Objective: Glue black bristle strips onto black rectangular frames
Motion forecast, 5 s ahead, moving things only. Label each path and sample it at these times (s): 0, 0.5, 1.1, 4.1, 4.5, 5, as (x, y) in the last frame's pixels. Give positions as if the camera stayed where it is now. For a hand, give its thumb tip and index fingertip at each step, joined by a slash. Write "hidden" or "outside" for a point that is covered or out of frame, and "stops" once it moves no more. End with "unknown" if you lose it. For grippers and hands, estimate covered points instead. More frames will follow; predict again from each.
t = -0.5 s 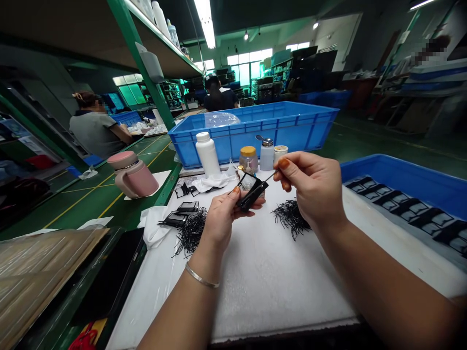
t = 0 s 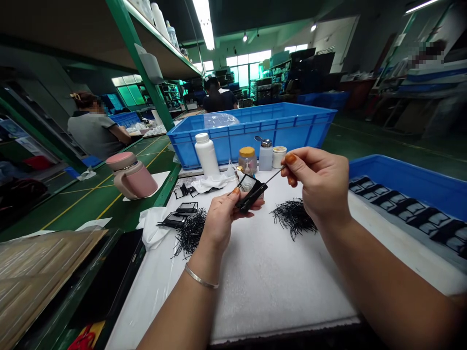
black rectangular frame: (251, 192) (250, 192) (227, 186) hidden hidden hidden
thin applicator stick: (275, 175) (284, 168) (258, 176) hidden hidden hidden
left hand: (241, 187)/(259, 195) (240, 186)/(257, 195) (218, 186)/(228, 188) (168, 182)/(163, 177) (177, 209)/(185, 200) (183, 210)/(194, 204)
right hand: (286, 154)/(281, 163) (308, 141)/(301, 152) (269, 162)/(267, 168) unknown

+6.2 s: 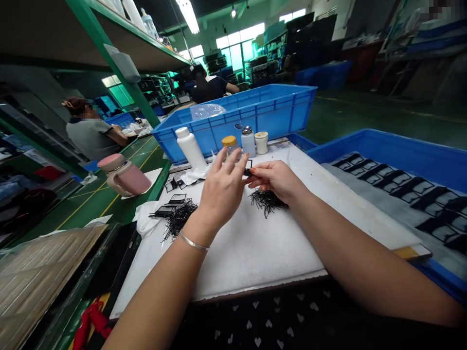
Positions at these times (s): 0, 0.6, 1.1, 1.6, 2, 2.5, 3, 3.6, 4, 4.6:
black rectangular frame: (247, 169) (248, 158) (248, 153) (239, 164) (230, 173) (228, 174) (226, 174) (231, 174) (229, 178) (224, 183)
thin black bristle strip: hidden hidden (261, 205) (233, 181) (228, 175) (230, 177) (223, 175) (218, 215) (216, 234) (226, 189)
left hand: (242, 176)/(249, 161) (263, 216)/(268, 219) (261, 204)/(262, 207) (232, 183)/(237, 171) (223, 182)/(225, 175) (225, 181)/(229, 178) (216, 180)/(220, 165) (216, 211)/(218, 192) (214, 234)/(217, 232) (221, 190)/(224, 191)
right hand: (249, 169)/(248, 174) (258, 162)/(256, 167) (259, 158)/(257, 163) (248, 167)/(248, 173) (238, 175)/(237, 183) (238, 176)/(236, 184) (236, 178)/(234, 186) (241, 176)/(240, 183) (239, 180)/(238, 186) (232, 185)/(234, 193)

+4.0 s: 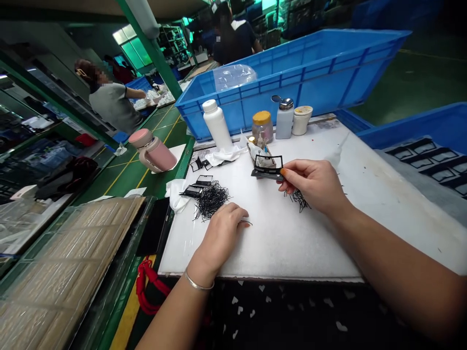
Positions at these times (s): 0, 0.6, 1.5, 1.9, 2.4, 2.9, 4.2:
black rectangular frame: (268, 167) (263, 173) (260, 174) (260, 176) (259, 176) (260, 178) (259, 183)
thin black bristle strip: (247, 222) (266, 181) (267, 180) (266, 182) (265, 182) (265, 184) hidden
left hand: (244, 221)/(248, 220) (261, 183)/(263, 183) (263, 182)/(265, 182) (263, 182)/(266, 183) (260, 182)/(265, 183) (262, 183)/(266, 184) (262, 184)/(255, 175)
right hand: (281, 171)/(278, 178) (274, 177)/(273, 186) (270, 178)/(270, 187) (270, 178)/(269, 187) (269, 181)/(266, 187) (267, 185)/(268, 189) (266, 189)/(269, 193)

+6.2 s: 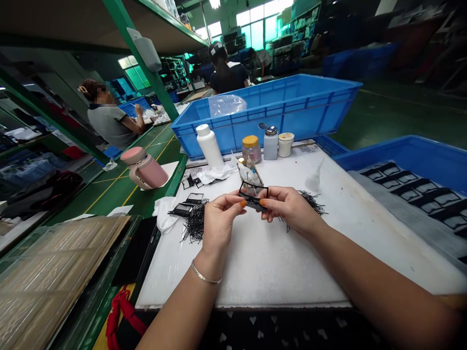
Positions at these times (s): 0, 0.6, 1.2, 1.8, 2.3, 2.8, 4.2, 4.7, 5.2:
left hand: (248, 201)/(246, 201) (238, 200)/(234, 198) (246, 204)/(243, 198) (245, 206)/(244, 200) (244, 206)/(242, 199) (245, 206)/(243, 201) (250, 204)/(249, 207) (251, 204)/(249, 206) (246, 202)/(245, 203)
right hand: (258, 201)/(258, 202) (257, 201)/(254, 202) (257, 204)/(255, 206) (258, 201)/(257, 205) (257, 204)/(255, 207) (255, 204)/(255, 207) (259, 210)/(259, 210) (259, 211)/(258, 210) (261, 191)/(258, 200)

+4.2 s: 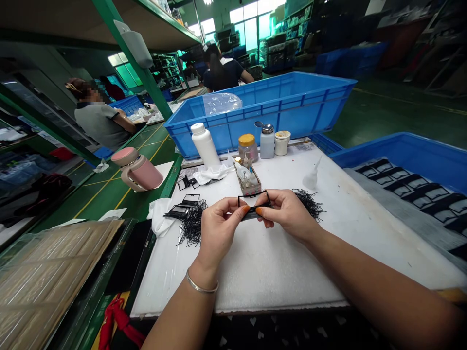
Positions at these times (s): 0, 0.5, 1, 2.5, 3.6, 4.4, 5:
black rectangular frame: (253, 204) (253, 203) (250, 202) (245, 201) (260, 222) (255, 219) (254, 219)
left hand: (247, 205)/(247, 208) (248, 205)/(247, 207) (244, 203)/(243, 204) (245, 203)/(242, 207) (261, 223)/(266, 245) (258, 214)/(263, 240) (255, 215)/(260, 239)
right hand: (257, 211)/(257, 211) (258, 212)/(256, 211) (259, 192)/(255, 201) (254, 197)/(260, 212) (262, 208)/(276, 218) (257, 207)/(268, 217) (264, 195)/(268, 207)

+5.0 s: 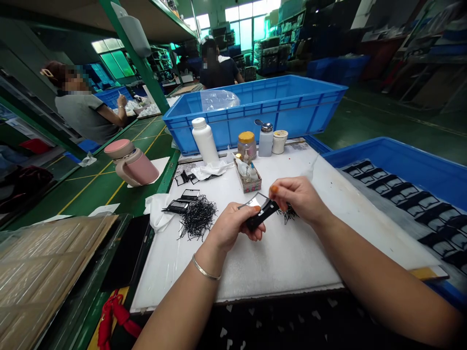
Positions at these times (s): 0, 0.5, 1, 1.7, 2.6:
black rectangular frame: (260, 210) (254, 208) stops
translucent white glue squeeze bottle: (307, 174) (307, 174) (305, 172) (292, 170) (281, 193)
left hand: (261, 206)/(265, 229) (255, 203)/(262, 225) (255, 203)/(263, 226) (248, 201)/(256, 222) (252, 201)/(259, 224)
right hand: (269, 187)/(272, 199) (306, 161)/(325, 138) (297, 172)/(299, 172) (292, 172)/(296, 166) (282, 192)/(279, 191)

